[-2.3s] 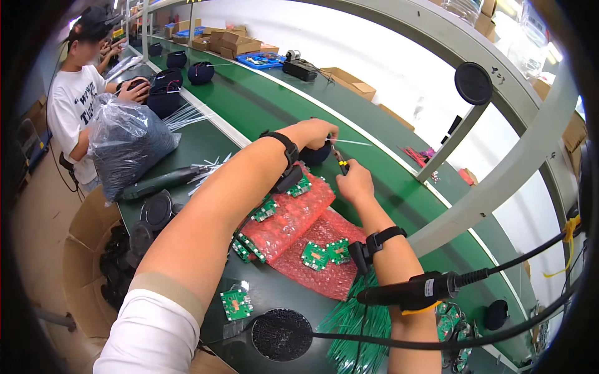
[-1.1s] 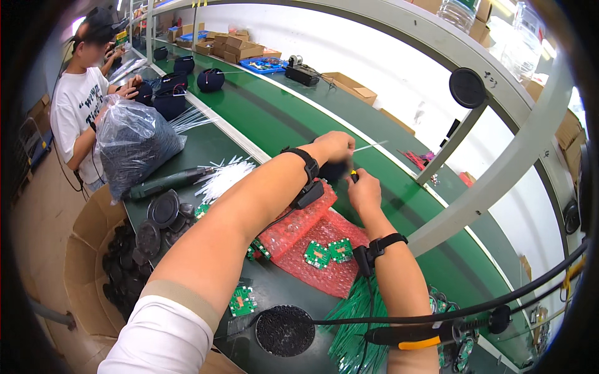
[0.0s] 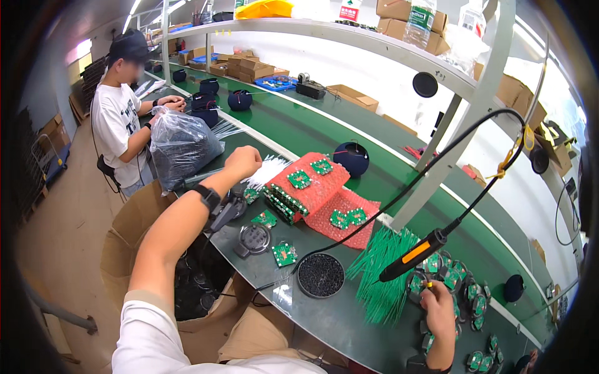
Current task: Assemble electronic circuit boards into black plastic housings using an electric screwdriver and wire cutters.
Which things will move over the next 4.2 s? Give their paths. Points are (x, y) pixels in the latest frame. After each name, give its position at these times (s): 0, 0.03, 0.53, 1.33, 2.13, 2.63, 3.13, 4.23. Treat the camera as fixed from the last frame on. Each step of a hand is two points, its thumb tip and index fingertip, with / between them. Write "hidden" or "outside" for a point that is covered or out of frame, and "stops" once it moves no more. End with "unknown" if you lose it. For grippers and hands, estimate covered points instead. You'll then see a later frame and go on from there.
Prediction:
yellow and black wire cutters: (428, 284) (426, 289) (391, 299) (382, 304) (379, 312) (386, 304) stops
round black plastic housing: (255, 237) (255, 237) (255, 237) (255, 237) (255, 237) (255, 237) (261, 235) (345, 325)
green circuit board: (285, 253) (285, 253) (285, 253) (285, 253) (285, 253) (285, 253) (285, 253) (308, 300)
left hand: (258, 166)/(257, 165) (256, 167)/(256, 166) outside outside outside (254, 310)/(251, 307) (260, 259)/(252, 239) (310, 313)/(312, 284)
right hand: (426, 291)/(422, 286) (422, 295)/(421, 288) (382, 309)/(392, 299) (377, 316)/(386, 301) (375, 322)/(383, 306) (379, 315)/(388, 301) (380, 310)/(393, 296) (339, 343)/(356, 319)

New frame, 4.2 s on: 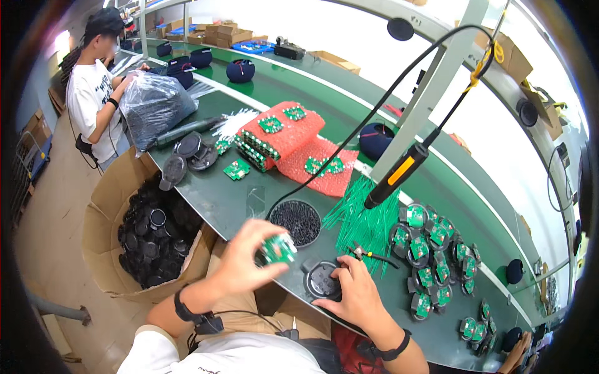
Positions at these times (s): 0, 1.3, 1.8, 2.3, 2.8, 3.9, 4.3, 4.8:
round black plastic housing: (323, 280) (321, 281) (313, 269) (314, 272) (313, 271) (327, 279) stops
green circuit board: (278, 250) (337, 274) (335, 283) (333, 273) (338, 267) (325, 272) stops
left hand: (281, 265)/(280, 230) (311, 271)/(325, 251) (309, 302)/(315, 272) (319, 273)/(327, 261) (314, 299)/(317, 253) (312, 282)/(316, 266) (315, 285)/(318, 263) (316, 286)/(320, 259)
right hand: (318, 300)/(335, 273) (347, 271)/(349, 256) (344, 272)/(346, 261) (335, 290)/(344, 251) (344, 271)/(349, 257) (325, 285)/(326, 267) (325, 288)/(328, 267) (327, 291)/(326, 266)

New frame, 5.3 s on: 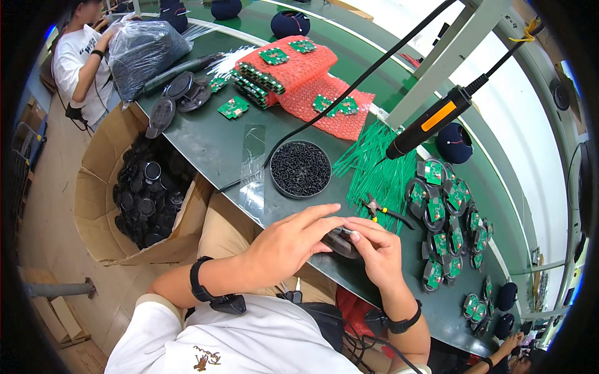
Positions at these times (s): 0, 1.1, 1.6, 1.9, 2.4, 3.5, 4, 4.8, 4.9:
black and orange electric screwdriver: (430, 122) (430, 122) (430, 122) (430, 122) (430, 122) (430, 122) (430, 122) (425, 168) (422, 181)
round black plastic housing: (341, 242) (334, 239) (333, 239) (332, 239) (333, 239) (321, 232) stops
green circuit board: (343, 232) hidden hidden hidden hidden (321, 236) stops
left hand: (328, 250)/(339, 219) (314, 243)/(329, 223) (311, 238)/(327, 223) (309, 236)/(327, 225) (313, 236)/(328, 224) (308, 273)/(315, 242) (309, 272)/(316, 242) (307, 180)/(306, 174) (307, 176)/(306, 170)
right hand: (350, 235)/(342, 224) (337, 252)/(338, 227) (337, 251)/(338, 228) (336, 251)/(337, 228) (338, 248)/(338, 227) (334, 255)/(334, 231) (332, 253)/(334, 231) (410, 177)/(420, 145) (408, 184)/(405, 150)

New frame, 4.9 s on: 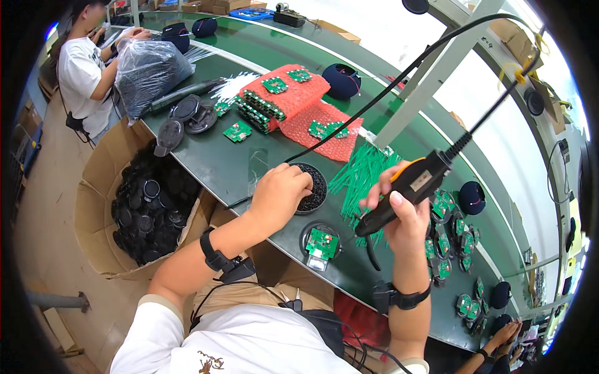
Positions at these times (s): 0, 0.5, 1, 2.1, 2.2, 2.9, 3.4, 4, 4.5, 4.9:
yellow and black wire cutters: (371, 243) (371, 243) (371, 243) (371, 243) (371, 243) (371, 243) (371, 243) (371, 243) (371, 243) (370, 223)
black and orange electric screwdriver: (405, 192) (399, 199) (396, 202) (383, 199) (382, 198) (408, 183) (414, 133) stops
round black plastic housing: (320, 244) (320, 244) (320, 244) (322, 246) (322, 245) (326, 250) (354, 259) (457, 178) (459, 190) (465, 270)
green circuit board: (322, 244) (322, 244) (322, 244) (324, 244) (323, 243) (326, 248) (353, 259) (456, 177) (458, 190) (466, 271)
left hand: (306, 194)/(306, 189) (314, 229)/(317, 223) (315, 237)/(319, 228) (321, 245)/(323, 227) (320, 245)/(323, 227) (315, 268)/(325, 233) (319, 274)/(345, 262) (329, 253)/(333, 247) (324, 252)/(329, 247) (359, 250)/(366, 245)
right hand: (394, 196)/(391, 168) (372, 191)/(377, 178) (369, 191)/(376, 178) (348, 189)/(357, 179) (348, 189)/(357, 179) (379, 178)/(393, 163) (363, 257)/(365, 240) (459, 181)/(463, 182) (467, 194)/(465, 193) (473, 272)/(472, 273)

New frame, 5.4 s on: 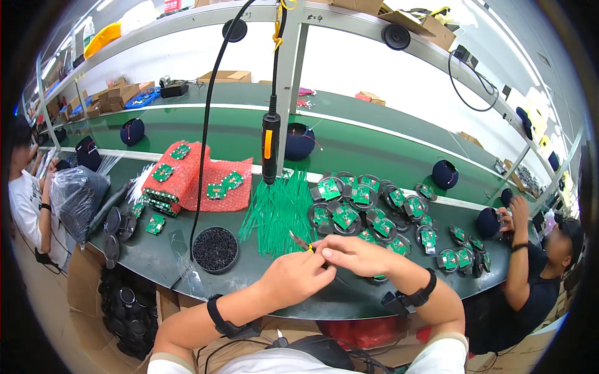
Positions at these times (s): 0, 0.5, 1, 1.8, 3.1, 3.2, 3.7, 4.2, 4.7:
yellow and black wire cutters: (310, 249) (329, 190) (342, 144) (349, 142) (364, 134) (351, 132) (342, 138) (331, 144) (319, 152)
left hand: (320, 276)/(328, 270) (316, 252)/(331, 234) (318, 277)/(330, 266) (317, 280)/(333, 269) (318, 281)/(331, 272) (318, 281)/(330, 273) (326, 286)/(330, 279) (332, 285)/(333, 280) (326, 270)/(325, 267)
right hand: (324, 251)/(318, 248) (343, 193)/(326, 187) (338, 151)/(338, 146) (345, 149)/(343, 145) (364, 143)/(368, 136) (352, 138)/(356, 131) (320, 131)/(323, 132) (322, 126)/(322, 120) (309, 171)/(313, 162)

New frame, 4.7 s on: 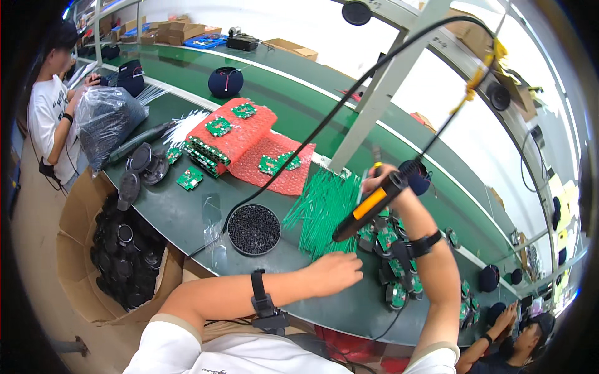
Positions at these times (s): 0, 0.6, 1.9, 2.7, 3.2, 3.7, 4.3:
yellow and black wire cutters: (377, 164) (355, 213) (364, 170) (345, 172) (355, 216) (392, 214) (384, 129)
left hand: (347, 281)/(348, 277) (337, 262)/(338, 258) (305, 284)/(314, 271) (311, 291)/(321, 275) (310, 305)/(318, 292) (286, 285)/(277, 282) (282, 281)/(270, 282)
right hand: (362, 179)/(368, 171) (354, 224)/(356, 223) (370, 180)/(366, 177) (357, 182)/(350, 176) (351, 221)/(359, 211) (383, 217)/(387, 212) (379, 135)/(381, 132)

